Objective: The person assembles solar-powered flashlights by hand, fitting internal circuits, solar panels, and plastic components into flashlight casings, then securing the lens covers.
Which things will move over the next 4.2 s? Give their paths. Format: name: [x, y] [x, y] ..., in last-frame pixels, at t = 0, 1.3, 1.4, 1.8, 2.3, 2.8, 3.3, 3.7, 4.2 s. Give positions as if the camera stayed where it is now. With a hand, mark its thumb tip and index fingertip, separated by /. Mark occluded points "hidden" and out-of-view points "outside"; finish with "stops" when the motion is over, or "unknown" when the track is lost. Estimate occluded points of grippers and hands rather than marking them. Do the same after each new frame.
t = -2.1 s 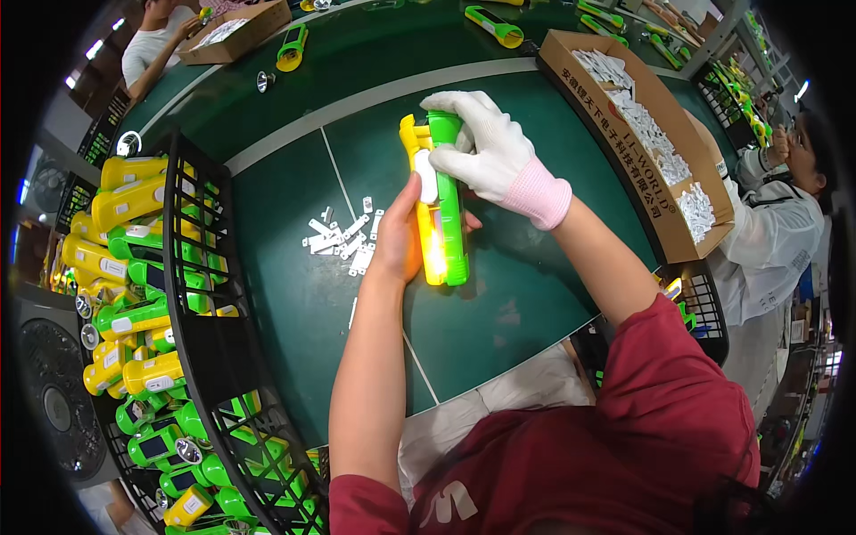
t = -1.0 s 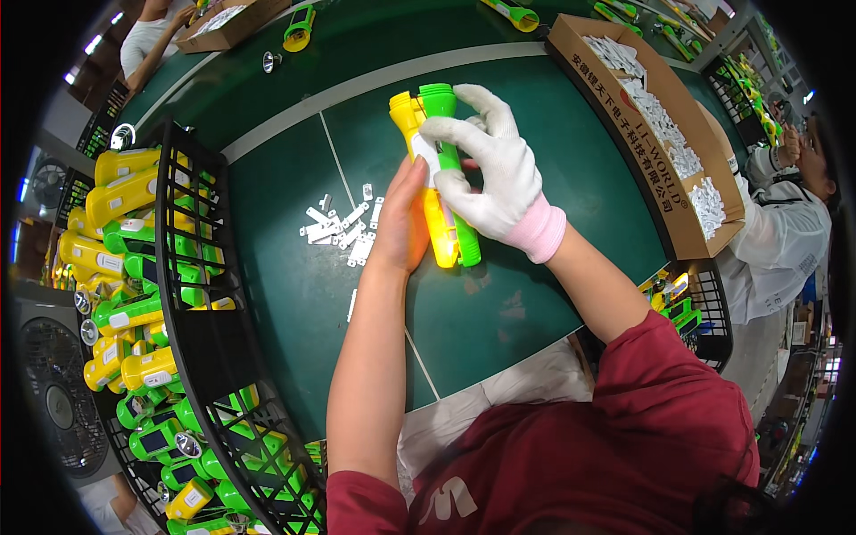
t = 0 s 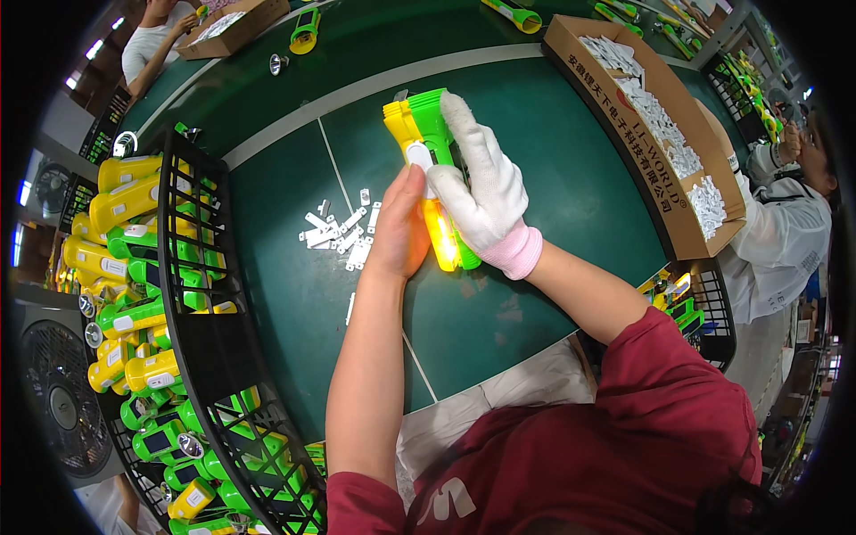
green and yellow flashlight: [435, 181] [410, 197] [395, 180] [371, 187] [372, 188] [396, 186] [399, 187] stops
small white switch button: hidden hidden hidden hidden hidden hidden hidden [516, 199] [492, 196]
left hand: [410, 165]/[443, 151] [373, 169]/[436, 161] [363, 157]/[407, 134] [330, 162]/[386, 157] [339, 163]/[401, 144] [358, 160]/[414, 143] [373, 161]/[420, 143] [370, 157]/[420, 140] [375, 162]/[421, 142]
right hand: [441, 170]/[452, 104] [453, 123]/[422, 151] [448, 168]/[446, 197] [652, 127]/[649, 123] [657, 149]/[656, 147] [661, 150]/[666, 151] [556, 160]/[545, 154] [536, 206]/[533, 193] [500, 203]/[497, 201]

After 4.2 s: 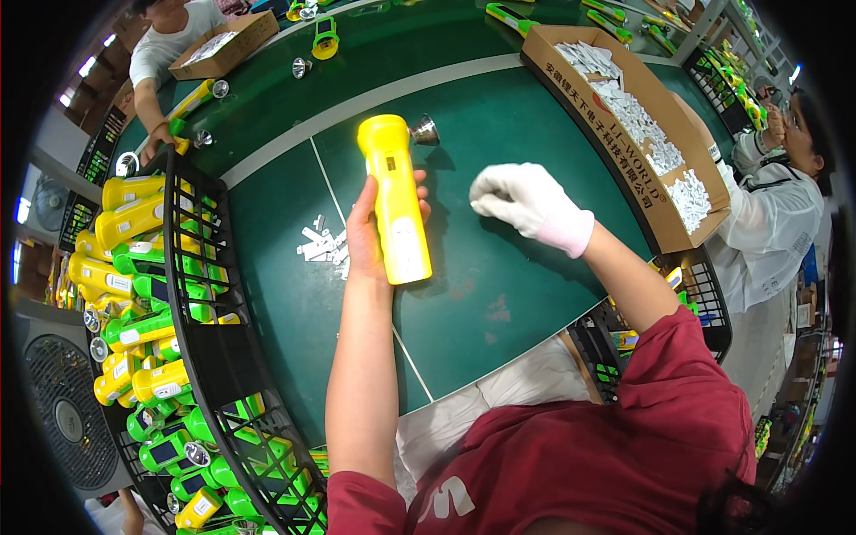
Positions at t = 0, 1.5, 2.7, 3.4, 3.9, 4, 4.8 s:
green and yellow flashlight: [395, 199] [430, 205] [435, 211] [423, 170] [464, 211] [463, 207] [424, 35]
small white switch button: [476, 203] [431, 170] [442, 173] hidden hidden hidden hidden
left hand: [366, 177]/[407, 156] [415, 188]/[436, 172] [425, 191]/[431, 164] [443, 208]/[417, 160] [464, 232]/[486, 196] [462, 228]/[481, 189] [459, 213]/[453, 208]
right hand: [484, 210]/[482, 208] [428, 177]/[422, 147] [445, 164]/[437, 141] [524, 148]/[515, 138] [505, 260]/[517, 208] [497, 256]/[510, 202] [416, 52]/[443, 41]

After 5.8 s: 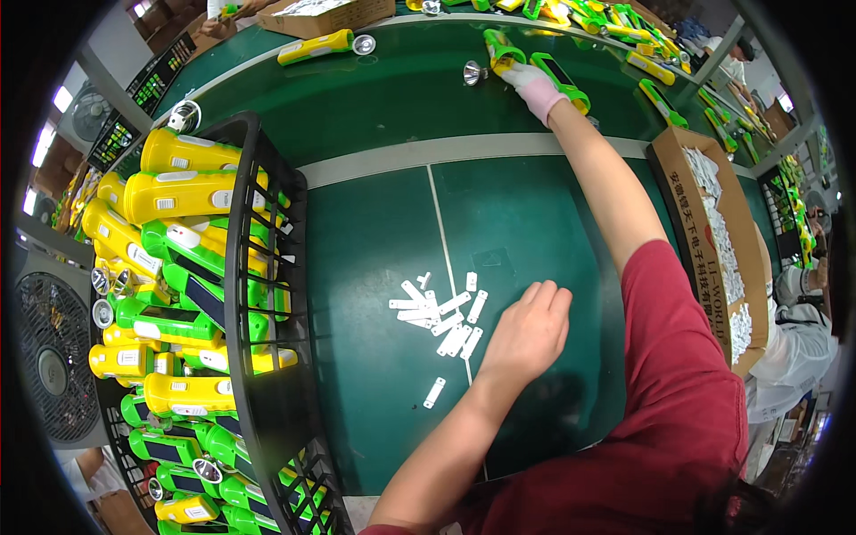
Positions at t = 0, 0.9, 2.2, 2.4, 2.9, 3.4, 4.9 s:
green and yellow flashlight: [503, 52] [646, 342] [598, 290] [596, 292] [601, 288] [625, 296] [625, 315]
white oval side cover: hidden hidden [719, 163] [654, 204] [564, 265] [611, 239] [588, 253]
left hand: [559, 308]/[559, 303] [561, 331]/[564, 297] [508, 262]/[540, 256] [515, 264]/[542, 260] [514, 266]/[544, 273] [545, 284]/[550, 275] [577, 308]/[543, 242]
right hand: [500, 82]/[500, 78] [699, 265]/[678, 263] [715, 160]/[710, 175] [666, 208]/[648, 230] [574, 272]/[562, 278] [594, 263]/[591, 239] [556, 281]/[563, 272]

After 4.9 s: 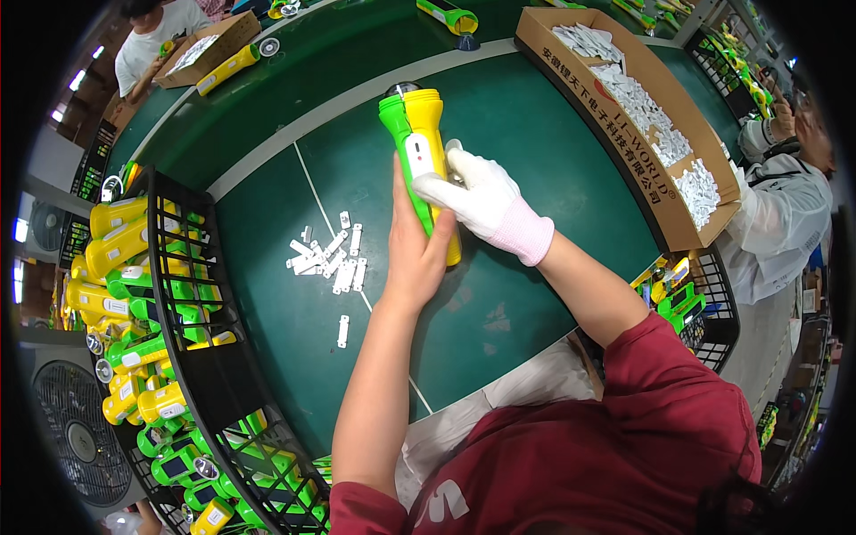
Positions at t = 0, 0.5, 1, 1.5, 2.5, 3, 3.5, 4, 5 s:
green and yellow flashlight: [423, 174] [459, 192] [392, 188] [394, 191] [421, 201] [421, 201] [422, 205] [422, 229] [387, 219]
white oval side cover: [453, 150] [461, 143] [469, 136] [435, 197] [439, 163] [437, 177] [430, 184] [419, 202] hidden
left hand: [452, 205]/[402, 157] [443, 235]/[473, 201] [384, 204]/[418, 170] [414, 208]/[406, 178] [444, 222]/[433, 184] [442, 220]/[431, 182] [438, 216]/[431, 183] [418, 200]/[441, 200] [368, 197]/[395, 172]
right hand: [421, 186]/[442, 179] [500, 99]/[468, 125] [468, 145]/[449, 140] [439, 194]/[450, 192] [440, 174]/[432, 152] [439, 170]/[434, 172] [435, 196]/[438, 175] [429, 216]/[432, 136] [585, 107]/[575, 96]

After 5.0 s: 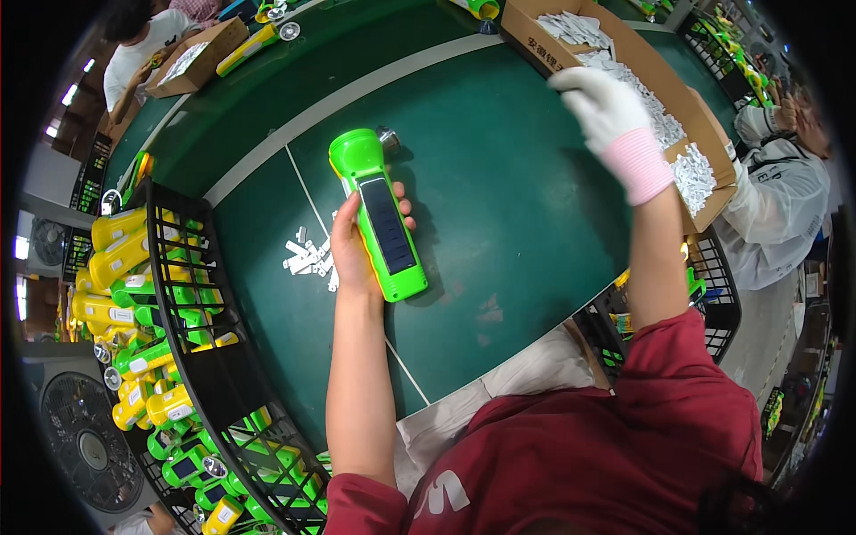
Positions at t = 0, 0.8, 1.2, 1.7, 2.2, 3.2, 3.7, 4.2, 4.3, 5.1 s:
green and yellow flashlight: [379, 214] [386, 209] [386, 213] [405, 210] [400, 207] [416, 212] [415, 212] [418, 211] [422, 211] [458, 222]
small white switch button: hidden hidden hidden [413, 177] [407, 175] [425, 180] [419, 174] [422, 170] [427, 163] hidden
left hand: [358, 193]/[385, 167] [352, 185]/[391, 164] [368, 184]/[393, 161] [372, 183]/[416, 171] [367, 184]/[412, 171] [385, 188]/[432, 183] [377, 187]/[430, 182] [382, 190]/[427, 175] [385, 190]/[429, 174] [434, 208]/[471, 193]
right hand: [574, 94]/[564, 82] [644, 123]/[645, 119] [633, 93]/[640, 92] [427, 181]/[429, 175] [414, 183]/[413, 167] [428, 182]/[438, 140] [412, 178]/[425, 133] [416, 166]/[429, 128] [421, 161]/[431, 128] [437, 178]/[419, 180]

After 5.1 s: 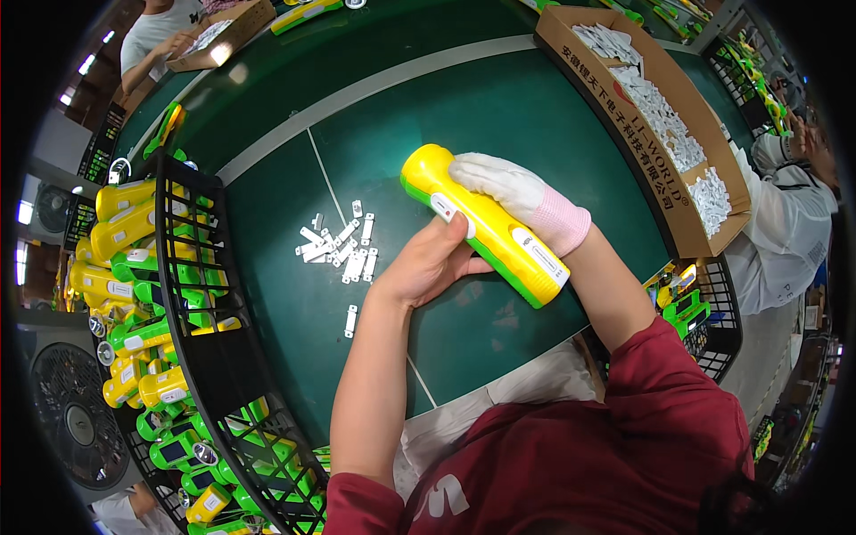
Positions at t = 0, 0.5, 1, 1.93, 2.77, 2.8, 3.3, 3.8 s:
green and yellow flashlight: [481, 225] [480, 222] [474, 217] [385, 186] [352, 199] [352, 200] [362, 191] [394, 189]
small white switch button: hidden hidden hidden [380, 149] [335, 173] [337, 174] [354, 159] [391, 150]
left hand: [459, 209]/[494, 197] [455, 204]/[487, 191] [442, 201]/[479, 190] [352, 170]/[399, 148] [301, 199]/[360, 134] [301, 201]/[362, 134] [316, 186]/[376, 132] [362, 175]/[405, 149]
right hand: [464, 179]/[445, 179] [460, 173]/[443, 174] [461, 175]/[435, 170] [426, 227]/[426, 198] [433, 319]/[428, 305] [434, 321]/[427, 305] [418, 288]/[423, 263] [415, 209]/[427, 184]

